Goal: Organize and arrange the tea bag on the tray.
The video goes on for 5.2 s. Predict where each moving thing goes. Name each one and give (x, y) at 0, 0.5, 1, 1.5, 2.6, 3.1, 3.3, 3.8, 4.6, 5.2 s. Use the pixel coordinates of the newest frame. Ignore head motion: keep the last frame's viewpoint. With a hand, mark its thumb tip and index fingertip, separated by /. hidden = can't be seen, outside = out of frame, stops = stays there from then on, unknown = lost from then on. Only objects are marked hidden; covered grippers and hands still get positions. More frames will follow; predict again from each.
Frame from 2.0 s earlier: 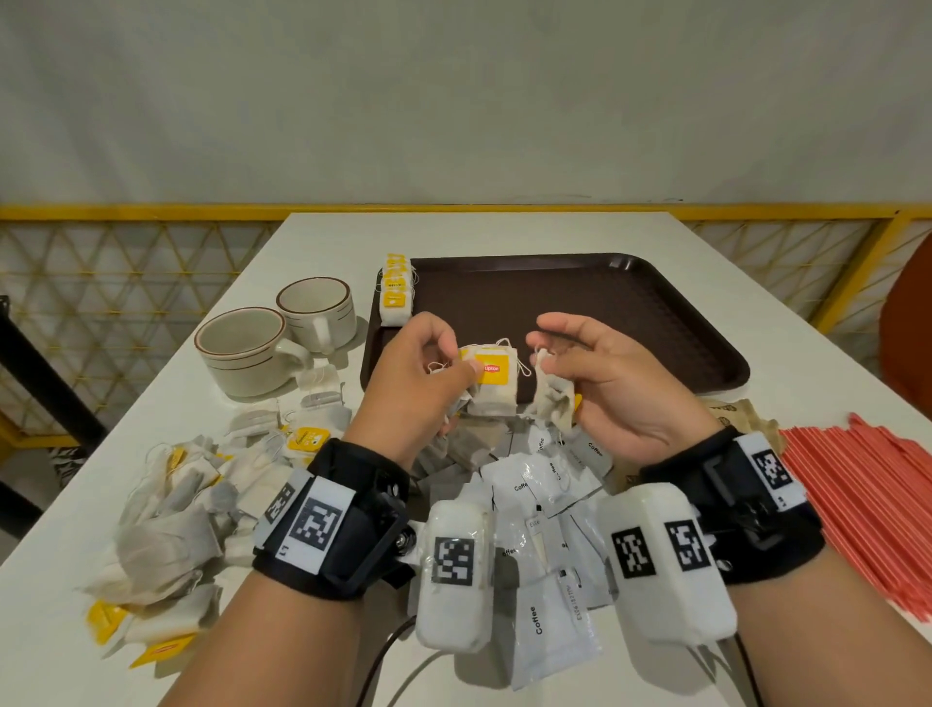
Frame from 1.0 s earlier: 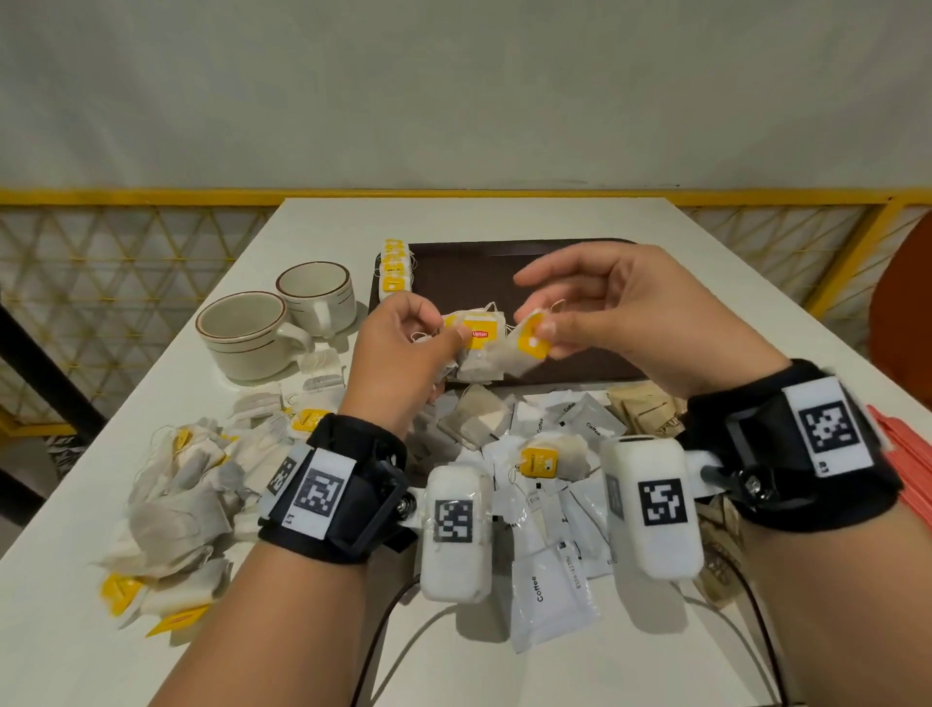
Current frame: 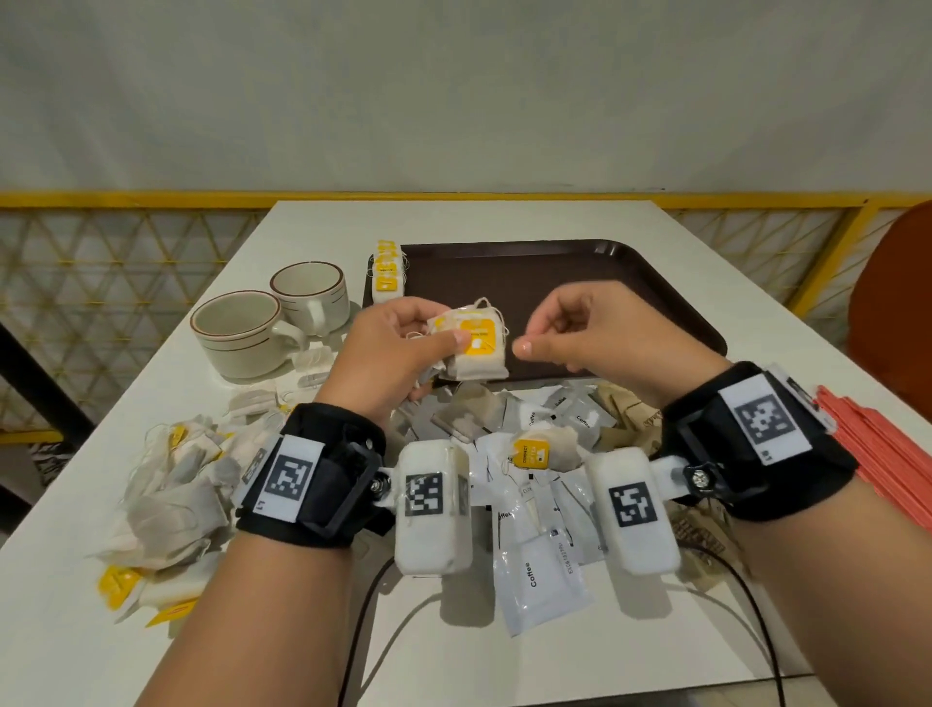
stack of yellow-tagged tea bags: (475, 343) (464, 324) (495, 336) (540, 325) (480, 332) (417, 294) (404, 303) (406, 323) (406, 320) (406, 303)
yellow-tagged tea bag: (545, 448) (496, 363) hidden hidden hidden hidden hidden hidden hidden hidden
left hand: (465, 333)/(457, 319) (466, 330)/(458, 319) (467, 319)/(466, 311) (470, 378)/(490, 372) (450, 297)/(448, 275) (396, 275)/(394, 277) (378, 272)/(380, 276) (381, 271)/(385, 273) (385, 218)/(412, 263) (412, 268)/(409, 271)
right hand: (509, 347)/(522, 339) (504, 364)/(497, 332) (502, 326)/(502, 321) (551, 316)/(554, 312) (484, 316)/(476, 300) (421, 288)/(414, 279) (415, 292)/(407, 286) (412, 312)/(418, 297) (396, 295)/(386, 280) (424, 282)/(420, 258)

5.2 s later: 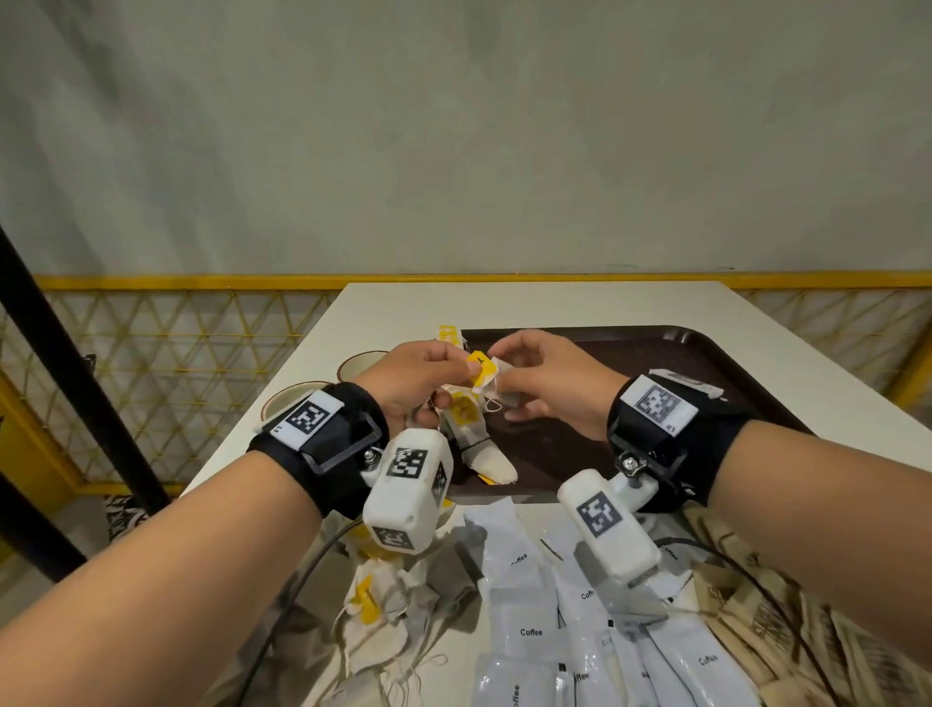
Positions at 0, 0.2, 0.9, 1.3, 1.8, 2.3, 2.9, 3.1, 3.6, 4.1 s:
stack of yellow-tagged tea bags: (469, 401) (471, 395) (469, 419) (466, 437) (559, 397) (563, 417) (462, 455) (463, 444) (457, 435) (457, 438)
left hand: (477, 368)/(474, 372) (468, 360)/(470, 365) (426, 295)/(488, 345) (440, 301)/(498, 352) (508, 491)/(506, 457) (500, 455)/(487, 448) (455, 413)/(452, 423) (450, 405)/(449, 413) (427, 389)/(433, 390) (436, 398)/(431, 380)
right hand: (489, 382)/(485, 357) (489, 365)/(493, 343) (477, 397)/(448, 380) (453, 411)/(443, 411) (558, 373)/(547, 369) (563, 394)/(553, 390) (457, 441)/(454, 437) (473, 404)/(478, 404) (507, 407)/(494, 405) (476, 403)/(471, 406)

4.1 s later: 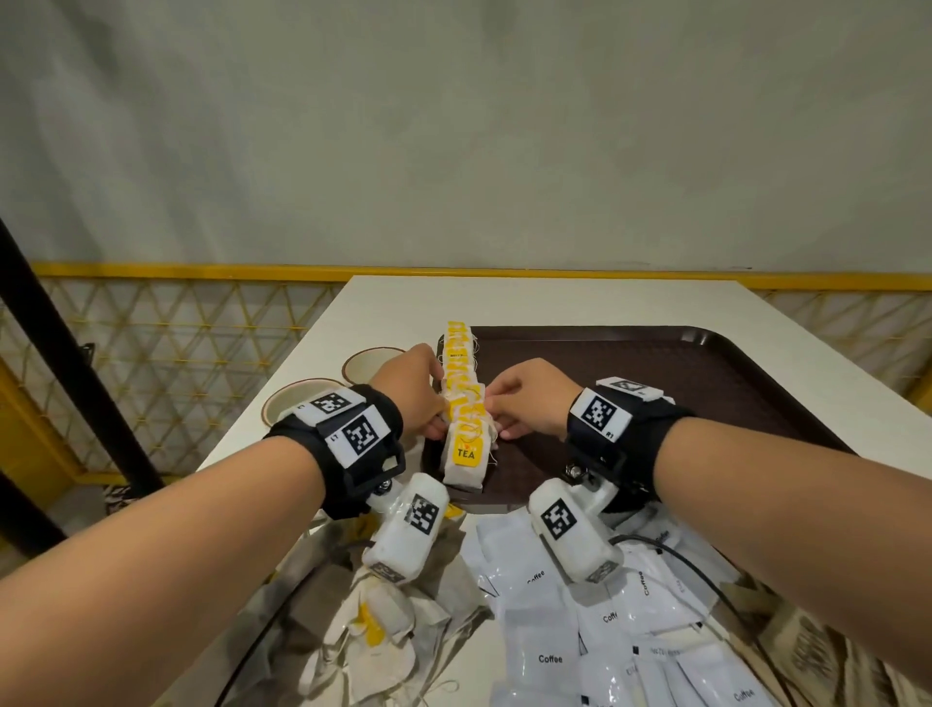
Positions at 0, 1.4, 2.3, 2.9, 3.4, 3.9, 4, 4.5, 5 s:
left hand: (445, 398)/(441, 379) (445, 355)/(444, 355) (457, 372)/(459, 364) (438, 388)/(443, 385) (441, 381)/(454, 380) (431, 402)/(432, 412) (433, 411)/(433, 426) (441, 436)/(439, 434) (450, 466)/(439, 456)
right hand: (487, 404)/(482, 408) (480, 406)/(479, 410) (470, 403)/(470, 407) (475, 415)/(487, 410) (479, 432)/(477, 419) (479, 430)/(480, 414) (478, 429)/(479, 412) (476, 424)/(475, 412) (475, 473)/(491, 450)

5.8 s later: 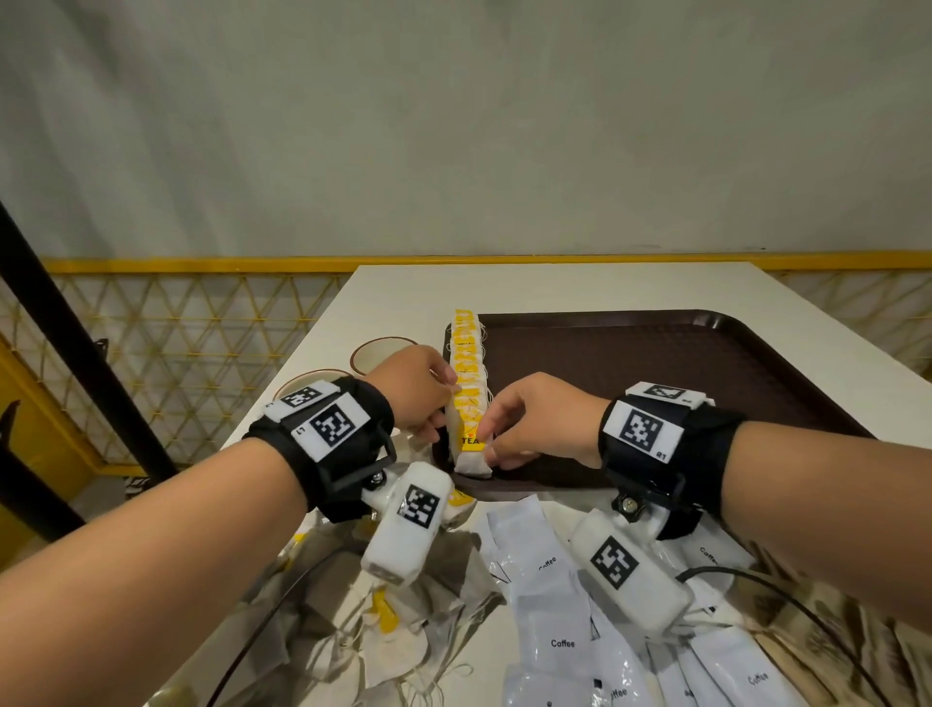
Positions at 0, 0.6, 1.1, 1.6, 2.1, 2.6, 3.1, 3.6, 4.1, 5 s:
left hand: (440, 389)/(455, 387) (455, 375)/(451, 370) (468, 369)/(460, 359) (455, 351)/(460, 346) (455, 367)/(449, 358) (459, 370)/(455, 352) (448, 384)/(446, 385) (451, 367)/(442, 373) (452, 384)/(453, 386) (447, 387)/(442, 399)
right hand: (485, 458)/(482, 444) (484, 441)/(469, 426) (487, 433)/(470, 423) (489, 425)/(463, 412) (508, 401)/(491, 392) (490, 403)/(475, 390) (495, 410)/(473, 391) (496, 409)/(493, 401) (485, 428)/(483, 406) (477, 445)/(497, 425)

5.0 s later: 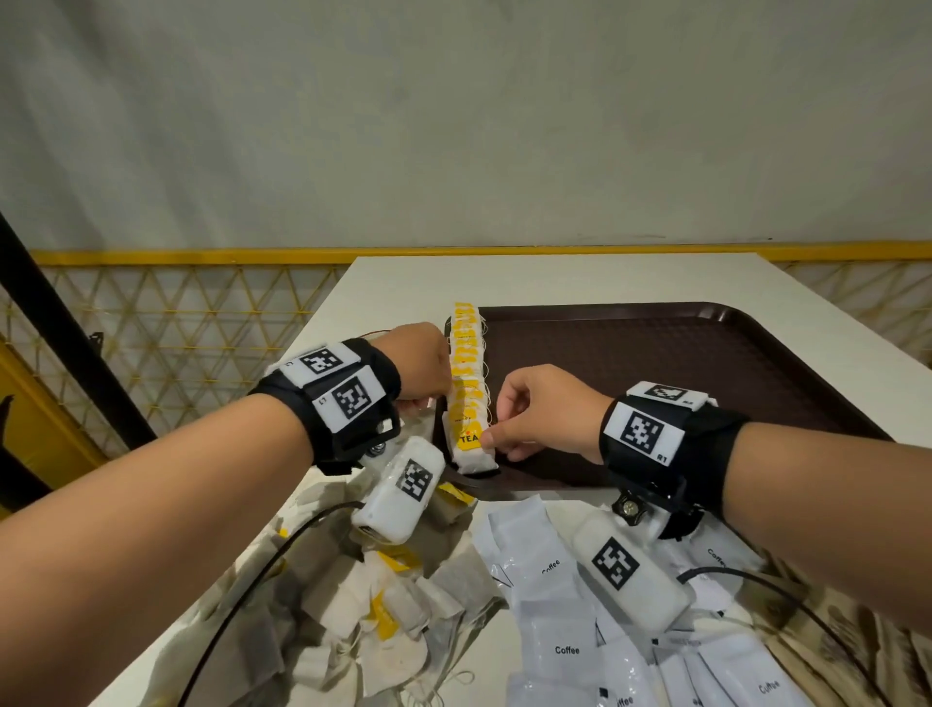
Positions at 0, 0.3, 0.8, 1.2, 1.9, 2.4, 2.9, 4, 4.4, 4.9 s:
handful of yellow-tagged tea bags: hidden hidden hidden hidden hidden hidden hidden hidden (407, 604) (411, 553)
left hand: (447, 383)/(443, 396) (444, 400)/(456, 389) (467, 368)/(488, 390) (462, 370)/(478, 391) (457, 316)/(464, 338) (457, 306)/(467, 326) (457, 301)/(470, 321) (462, 367)/(476, 396) (373, 560)/(409, 525) (351, 548)/(372, 525)
right hand: (479, 444)/(499, 423) (486, 439)/(484, 423) (478, 458)/(455, 440) (480, 458)/(458, 422) (489, 396)/(462, 396) (478, 371)/(470, 365) (481, 365)/(471, 361) (472, 457)/(468, 458) (431, 639)/(383, 565) (416, 590)/(379, 549)

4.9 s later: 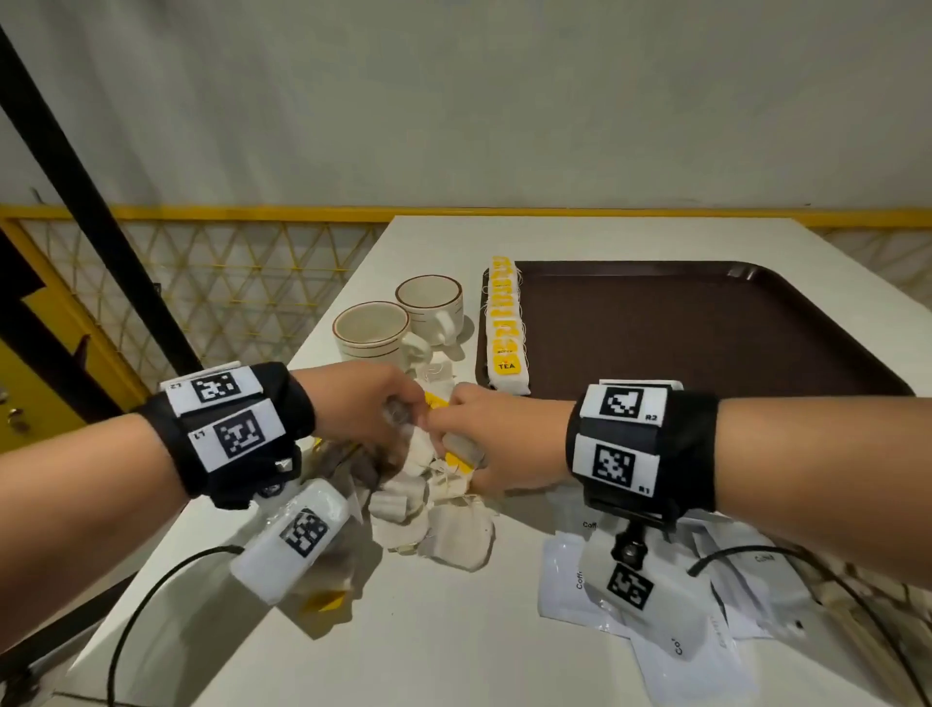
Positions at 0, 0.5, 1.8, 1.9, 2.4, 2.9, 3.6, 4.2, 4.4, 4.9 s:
handful of yellow-tagged tea bags: (460, 452) (546, 356) (688, 356) (699, 361) (723, 363) (715, 398) (696, 377) (707, 379) (693, 384) (697, 381)
small stack of white tea bags: (402, 414) (442, 323) (595, 357) (590, 361) (614, 340) (633, 364) (624, 376) (631, 370) (626, 380) (633, 381)
left hand: (409, 447)/(426, 432) (448, 314)/(452, 298) (588, 345)/(595, 319) (578, 362)/(597, 322) (616, 330)/(634, 350) (605, 364)/(620, 359) (617, 372)/(629, 363) (602, 355)/(608, 340) (605, 359)/(620, 345) (637, 375)/(652, 356)
right hand: (465, 480)/(433, 448) (529, 342)/(501, 318) (645, 333)/(652, 329) (654, 341)/(664, 332) (674, 346)/(678, 328) (667, 352)/(644, 351) (640, 384)/(640, 363) (649, 374)/(644, 369) (636, 385)/(643, 379) (639, 376)/(637, 367)

